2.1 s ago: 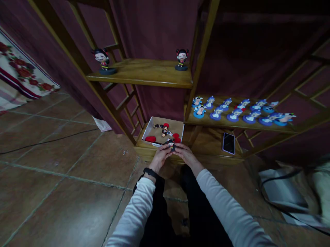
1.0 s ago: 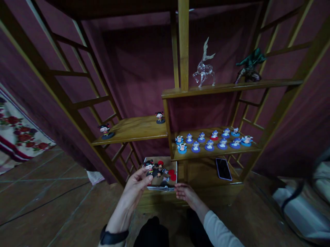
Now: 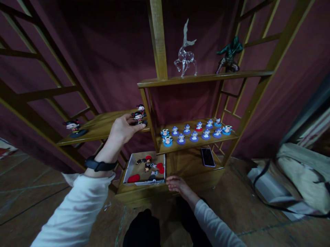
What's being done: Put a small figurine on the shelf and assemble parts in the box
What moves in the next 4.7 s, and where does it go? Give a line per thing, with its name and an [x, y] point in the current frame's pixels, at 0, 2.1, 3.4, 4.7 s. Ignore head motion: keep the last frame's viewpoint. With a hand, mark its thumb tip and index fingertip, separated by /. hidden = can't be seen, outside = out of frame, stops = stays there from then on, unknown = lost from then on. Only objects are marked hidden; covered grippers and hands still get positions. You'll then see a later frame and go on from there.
red round base: [160, 165] [160, 165] [149, 157] [136, 170]
right hand: [169, 181]/[168, 180] [156, 173]/[153, 174] [161, 166]/[158, 165] [155, 178]/[153, 177]

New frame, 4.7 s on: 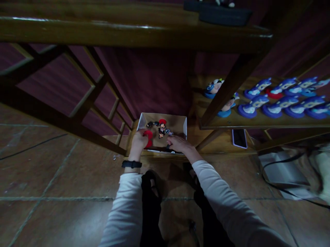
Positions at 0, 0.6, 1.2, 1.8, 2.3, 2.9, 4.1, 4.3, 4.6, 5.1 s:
black-haired figurine in red: [162, 134] [161, 133] [160, 133] [174, 128] [181, 130] [180, 132] [177, 134] [177, 134] [178, 131] [174, 131]
dark round base: [169, 146] [160, 128] [141, 124] [159, 132] [171, 131] [173, 132] [173, 137] stops
left hand: [148, 136]/[150, 132] [157, 131]/[156, 128] [138, 126]/[137, 124] [158, 131]/[153, 130] [173, 133]/[173, 130] [174, 133]/[176, 130] [176, 133]/[174, 134] [177, 134]/[175, 134] [175, 133]/[171, 133] [174, 135]/[172, 132]
right hand: [171, 148]/[169, 146] [166, 125]/[165, 126] [162, 130]/[158, 130] [172, 129]/[174, 125] [178, 131]/[179, 127] [178, 134]/[177, 128] [178, 136]/[175, 132] [178, 137]/[174, 133] [176, 135]/[178, 127] [175, 135]/[177, 134]

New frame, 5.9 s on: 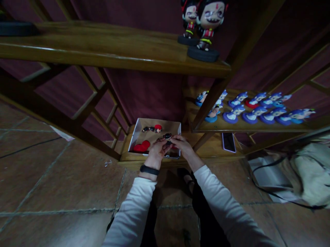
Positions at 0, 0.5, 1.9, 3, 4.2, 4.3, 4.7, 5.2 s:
dark round base: [168, 143] [169, 144] [169, 135] hidden hidden hidden [170, 140] [171, 140]

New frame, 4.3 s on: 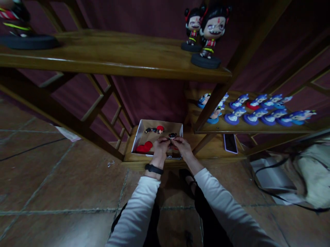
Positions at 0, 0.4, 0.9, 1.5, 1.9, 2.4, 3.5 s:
left hand: [172, 140]/[167, 140] [171, 139]/[168, 138] [175, 139]/[173, 134] [174, 141]/[172, 136] [173, 139]/[169, 132] [172, 139]/[169, 136] [172, 143]/[170, 141]

